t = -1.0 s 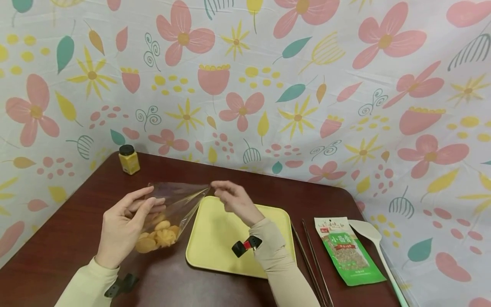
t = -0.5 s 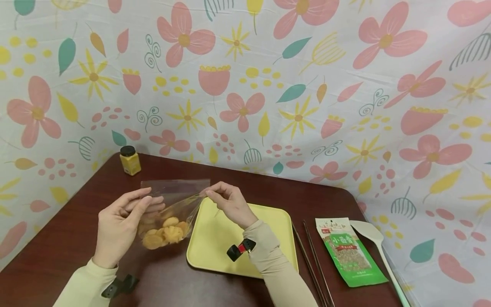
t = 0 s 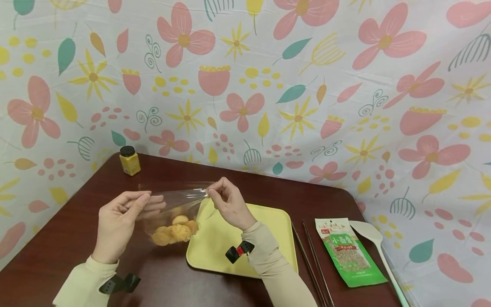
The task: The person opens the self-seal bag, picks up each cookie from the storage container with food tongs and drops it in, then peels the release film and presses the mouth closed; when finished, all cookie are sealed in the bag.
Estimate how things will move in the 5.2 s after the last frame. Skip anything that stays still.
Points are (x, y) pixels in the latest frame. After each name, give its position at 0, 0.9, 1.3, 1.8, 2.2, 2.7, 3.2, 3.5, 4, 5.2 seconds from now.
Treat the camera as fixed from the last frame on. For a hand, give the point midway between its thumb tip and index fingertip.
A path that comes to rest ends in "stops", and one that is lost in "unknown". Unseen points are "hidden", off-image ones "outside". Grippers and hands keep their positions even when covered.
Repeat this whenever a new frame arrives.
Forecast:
clear self-seal bag of cookies: (173, 217) (171, 219) (172, 220) (172, 220) (172, 220) (174, 212) (169, 210) (175, 209) (173, 204) (165, 224)
left hand: (158, 196) (156, 203) (155, 204) (156, 204) (156, 202) (152, 200) (138, 192) (147, 193) (177, 217) (155, 224)
right hand: (217, 193) (209, 195) (209, 197) (205, 201) (206, 199) (211, 193) (200, 193) (197, 189) (200, 179) (205, 262)

